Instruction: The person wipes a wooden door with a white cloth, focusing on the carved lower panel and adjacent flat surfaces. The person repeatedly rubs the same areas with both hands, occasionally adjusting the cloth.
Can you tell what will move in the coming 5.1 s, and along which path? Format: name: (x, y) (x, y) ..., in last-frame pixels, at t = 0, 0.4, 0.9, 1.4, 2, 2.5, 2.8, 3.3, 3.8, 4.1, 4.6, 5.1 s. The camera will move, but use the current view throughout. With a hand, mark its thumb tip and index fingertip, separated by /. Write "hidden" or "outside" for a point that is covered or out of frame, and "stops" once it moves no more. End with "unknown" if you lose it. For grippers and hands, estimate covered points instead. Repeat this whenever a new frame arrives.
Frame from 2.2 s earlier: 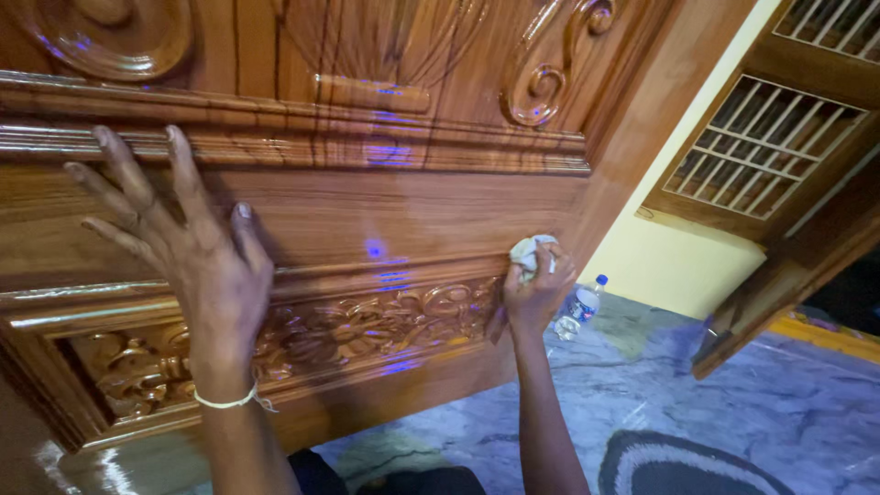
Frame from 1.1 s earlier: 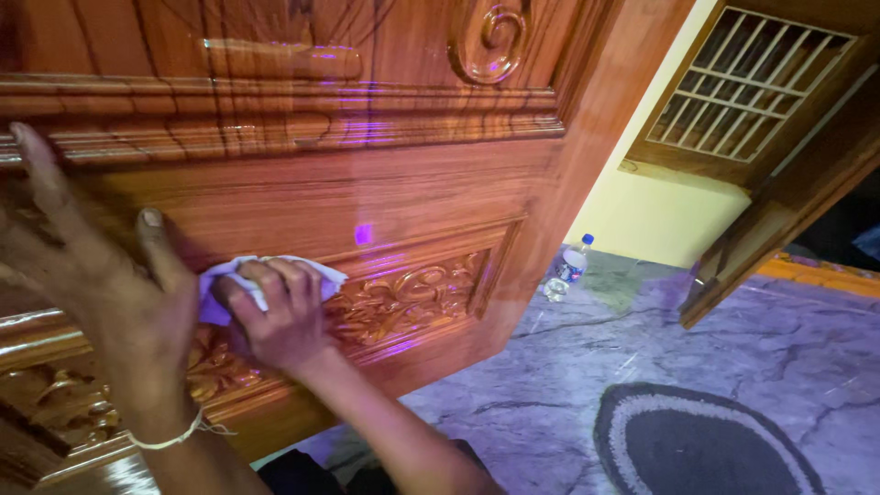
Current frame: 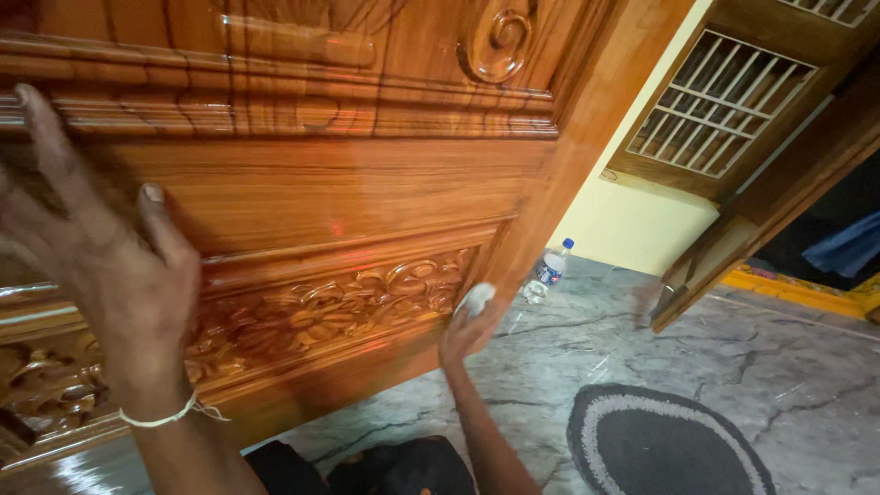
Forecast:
white cloth: (476, 298) (486, 279) (416, 228) (361, 186) (311, 248) outside outside (325, 250) (203, 274) outside (105, 315) (338, 276)
left hand: (147, 197)/(44, 120) (151, 187)/(22, 115) (143, 205)/(33, 119) (353, 247)/(367, 193) (320, 257)/(316, 245) outside outside (375, 261)/(374, 241) (237, 289)/(229, 265) outside (134, 318)/(93, 321) (365, 295)/(363, 270)
right hand: (467, 303)/(489, 296) (483, 283)/(510, 278) (356, 245)/(411, 207) (377, 249)/(379, 199) (427, 241)/(422, 228) (413, 237)/(427, 225) (429, 231)/(436, 229) (432, 230)/(437, 229) (428, 232)/(433, 228) stops

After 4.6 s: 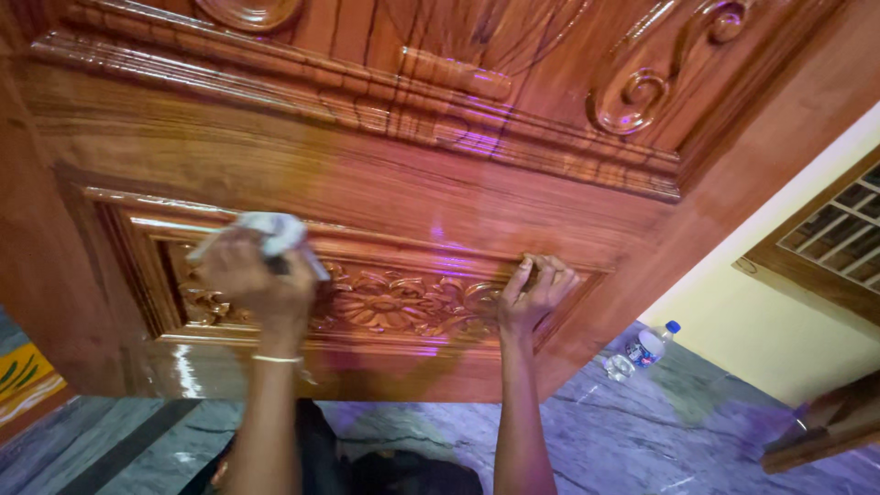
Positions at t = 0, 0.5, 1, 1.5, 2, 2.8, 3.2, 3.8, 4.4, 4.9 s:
white cloth: (268, 237) (436, 269) (389, 242) (276, 218) (105, 198) (400, 238) (188, 216) (131, 272) (155, 244) (381, 224)
left hand: (283, 245)/(260, 237) (452, 294)/(458, 272) (410, 258)/(424, 242) (308, 236)/(306, 224) (149, 231)/(117, 184) (428, 267)/(432, 246) (229, 220)/(223, 208) (162, 286)/(125, 266) (141, 255)/(122, 242) (405, 242)/(406, 226)

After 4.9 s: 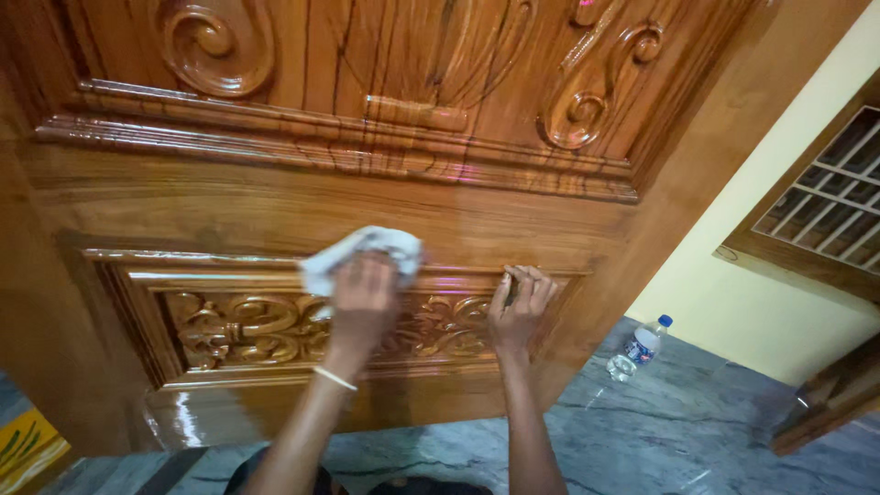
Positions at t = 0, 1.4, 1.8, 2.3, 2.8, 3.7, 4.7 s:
white cloth: (362, 257) (533, 306) (441, 299) (414, 297) (563, 297) (370, 349) (570, 257)
left hand: (386, 271)/(385, 256) (288, 272)/(296, 264) (287, 271)/(291, 264) (290, 272)/(293, 269) (294, 274)/(301, 269) (291, 274)/(295, 264) (289, 278)/(291, 263)
right hand: (507, 278)/(510, 267) (521, 319)/(546, 309) (421, 300)/(434, 292) (410, 310)/(408, 300) (546, 313)/(574, 298) (322, 384)/(352, 346) (558, 250)/(597, 250)

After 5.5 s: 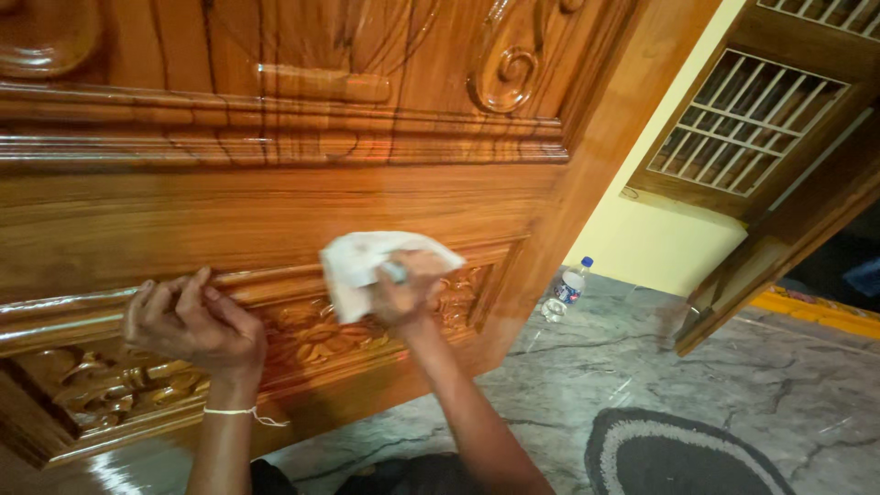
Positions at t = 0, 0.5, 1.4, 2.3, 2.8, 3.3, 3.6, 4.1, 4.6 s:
white cloth: (378, 265) (496, 243) (495, 175) (348, 159) (482, 157) (534, 178) (532, 178) (535, 172) (537, 181)
right hand: (374, 271)/(378, 267) (487, 250)/(503, 231) (492, 173)/(511, 149) (281, 206)/(292, 169) (450, 177)/(455, 153) (522, 182)/(533, 168) (517, 180)/(527, 166) (520, 178)/(534, 165) (532, 177)/(553, 171)

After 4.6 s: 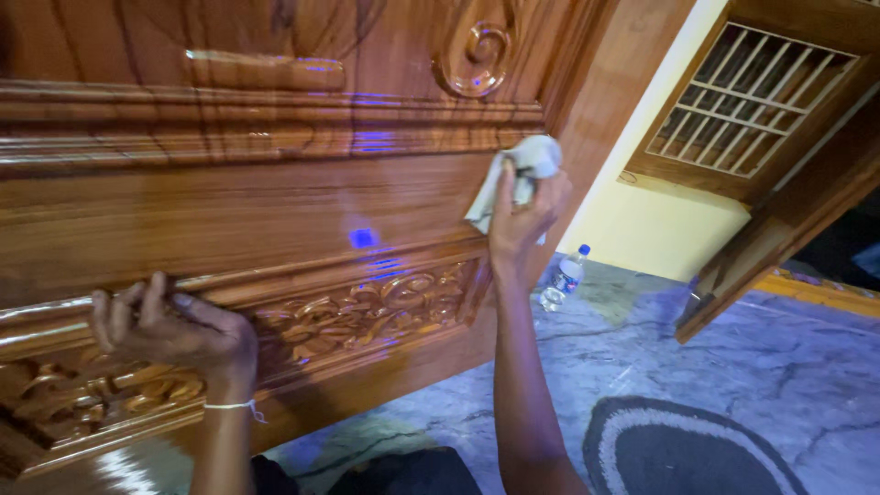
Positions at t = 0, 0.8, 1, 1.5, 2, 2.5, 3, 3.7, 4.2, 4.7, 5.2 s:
white cloth: (517, 172) (340, 158) (315, 148) outside outside (343, 124) outside outside (261, 166) outside outside
left hand: (174, 293)/(161, 278) (383, 249)/(383, 224) (361, 191)/(370, 152) (104, 157)/(40, 139) outside (392, 162)/(395, 111) outside/(14, 36) (9, 183)/outside (319, 189)/(292, 173) outside (10, 190)/outside
right hand: (511, 168)/(533, 161) (368, 187)/(369, 147) (422, 162)/(389, 136) (425, 171)/(425, 142) (442, 165)/(460, 133) (441, 167)/(458, 134) (448, 166)/(464, 130) (444, 170)/(455, 134) (443, 170)/(455, 132) (449, 169)/(458, 132) (452, 170)/(461, 134)

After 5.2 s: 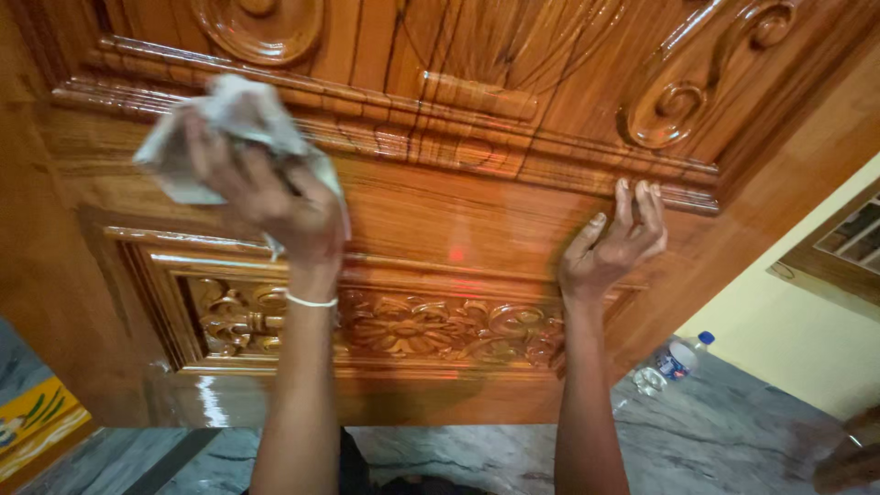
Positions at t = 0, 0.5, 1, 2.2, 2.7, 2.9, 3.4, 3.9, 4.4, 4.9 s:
white cloth: (236, 144) (474, 177) (288, 144) (388, 142) (119, 125) (120, 146) (134, 104) (416, 160) (206, 110) (203, 94)
left hand: (275, 149)/(253, 114) (503, 209)/(497, 190) (363, 139)/(327, 131) (437, 174)/(440, 152) (129, 128)/(107, 119) (54, 144)/(44, 139) (154, 122)/(111, 79) (458, 180)/(454, 151) (252, 123)/(206, 70) (280, 121)/(227, 65)

